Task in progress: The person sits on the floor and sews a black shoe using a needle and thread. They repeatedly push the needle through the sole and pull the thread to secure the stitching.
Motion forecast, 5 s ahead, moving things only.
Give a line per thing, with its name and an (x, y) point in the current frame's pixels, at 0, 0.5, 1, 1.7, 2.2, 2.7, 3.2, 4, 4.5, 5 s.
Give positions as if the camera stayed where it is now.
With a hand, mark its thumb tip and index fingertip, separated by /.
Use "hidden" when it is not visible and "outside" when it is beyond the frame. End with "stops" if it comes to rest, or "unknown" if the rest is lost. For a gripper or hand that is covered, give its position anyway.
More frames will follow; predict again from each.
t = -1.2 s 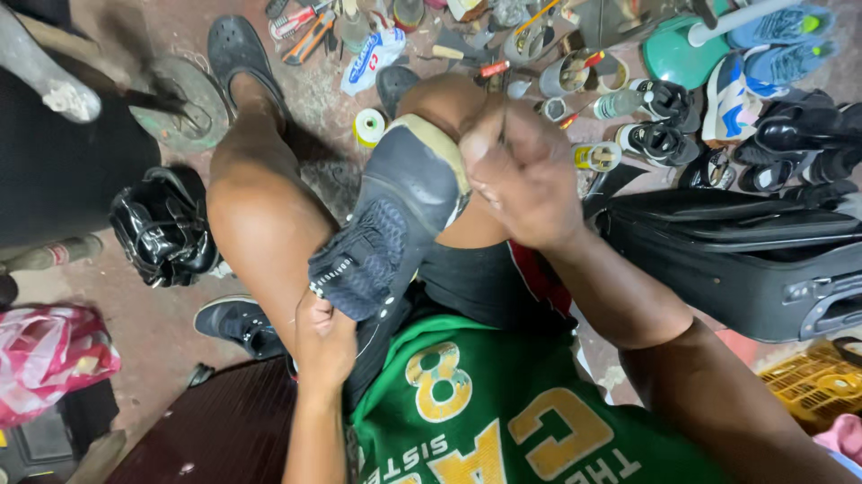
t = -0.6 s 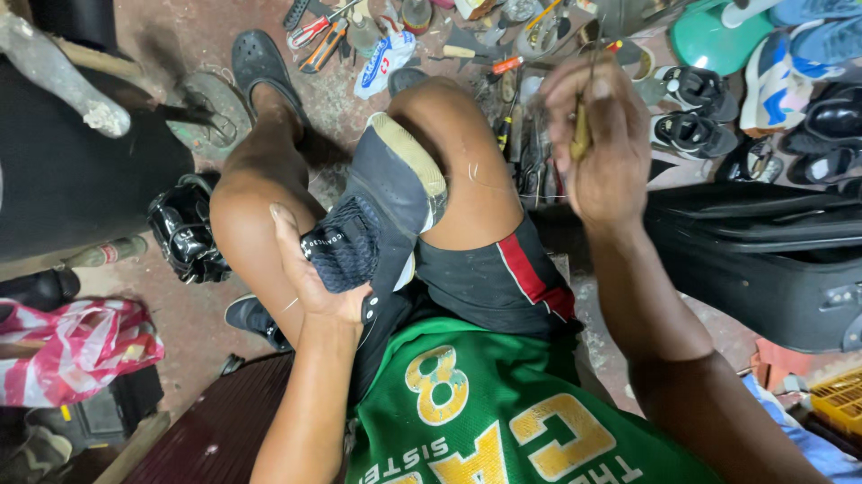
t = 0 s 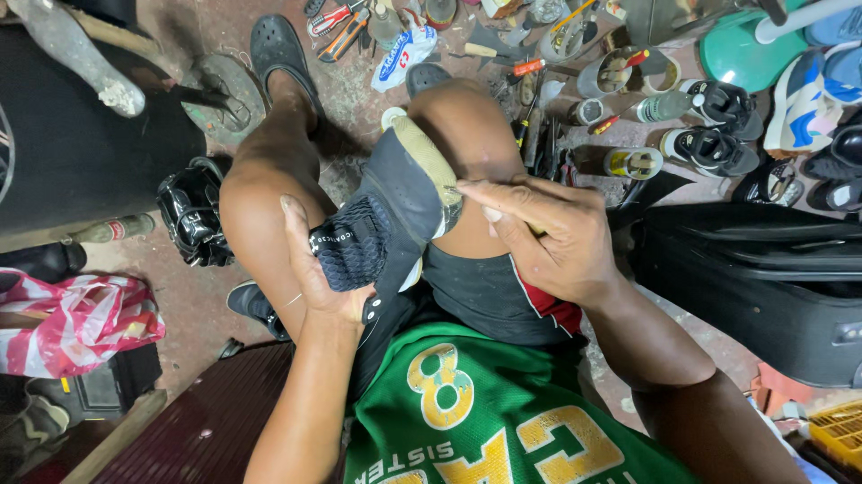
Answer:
black sneaker with cream sole: (391, 210) (385, 210) (385, 214) (397, 229) (412, 217) (409, 219) (397, 235) (305, 274) (318, 255) (386, 207)
wooden-handled stitching awl: (528, 226) (522, 226) (520, 231) (512, 212) (518, 212) hidden hidden (573, 232) stops
white sewing thread: (294, 298) (294, 298) (294, 298) (294, 298) (294, 298) (294, 298) (282, 308) (264, 322) (258, 330) (280, 305)
left hand: (287, 207)/(366, 173) (291, 212)/(357, 171) (300, 213)/(373, 177) (368, 256)/(393, 223) (397, 257)/(414, 213) (412, 264)/(425, 218) (318, 321)/(348, 295) (323, 337)/(312, 306) (327, 333)/(323, 331) (387, 295)/(387, 291)
right hand: (496, 206)/(468, 182) (492, 208)/(465, 182) (497, 222)/(459, 186) (533, 226)/(503, 205) (547, 225)/(518, 203) (513, 210)/(520, 204) (516, 218)/(525, 195) (371, 281)/(342, 248) (377, 280)/(349, 249) (368, 293)/(331, 266)

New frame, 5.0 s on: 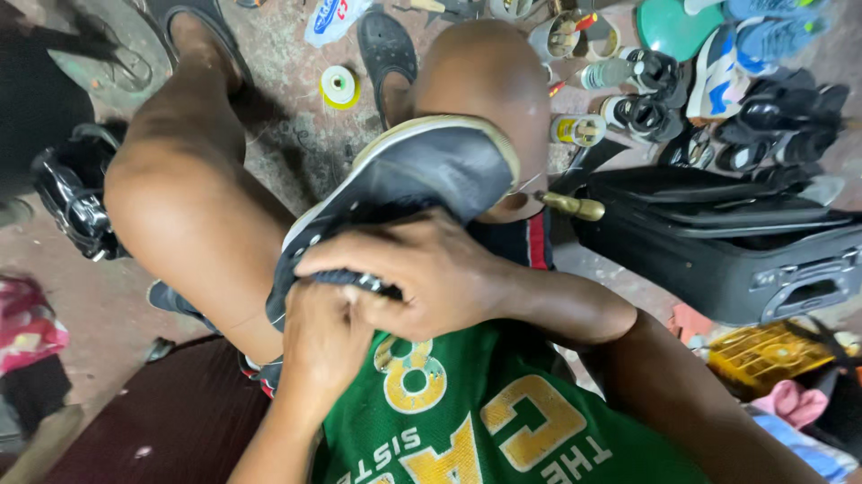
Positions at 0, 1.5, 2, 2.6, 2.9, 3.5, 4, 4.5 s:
black sneaker with cream sole: (397, 195) (409, 202) (412, 200) (413, 188) (382, 195) (342, 206) (361, 188) (369, 182)
wooden-handled stitching awl: (571, 206) (530, 206) (524, 204) (530, 177) (533, 185) stops
white sewing thread: (256, 320) hidden hidden hidden (279, 302) (271, 325) (335, 257) (329, 285)
left hand: (365, 286)/(363, 280) (382, 229)/(386, 217) (378, 229)/(382, 215) (342, 266)/(346, 249) (243, 311)/(247, 305) (175, 351)/(183, 336) (329, 274)/(323, 269) (316, 307)/(314, 301)
right hand: (357, 291)/(314, 265) (555, 214)/(543, 195) (539, 217)/(533, 200) (531, 184)/(534, 165) (449, 267)/(462, 198) (353, 248)/(315, 209) (365, 248)/(324, 208) (360, 248)/(324, 206)

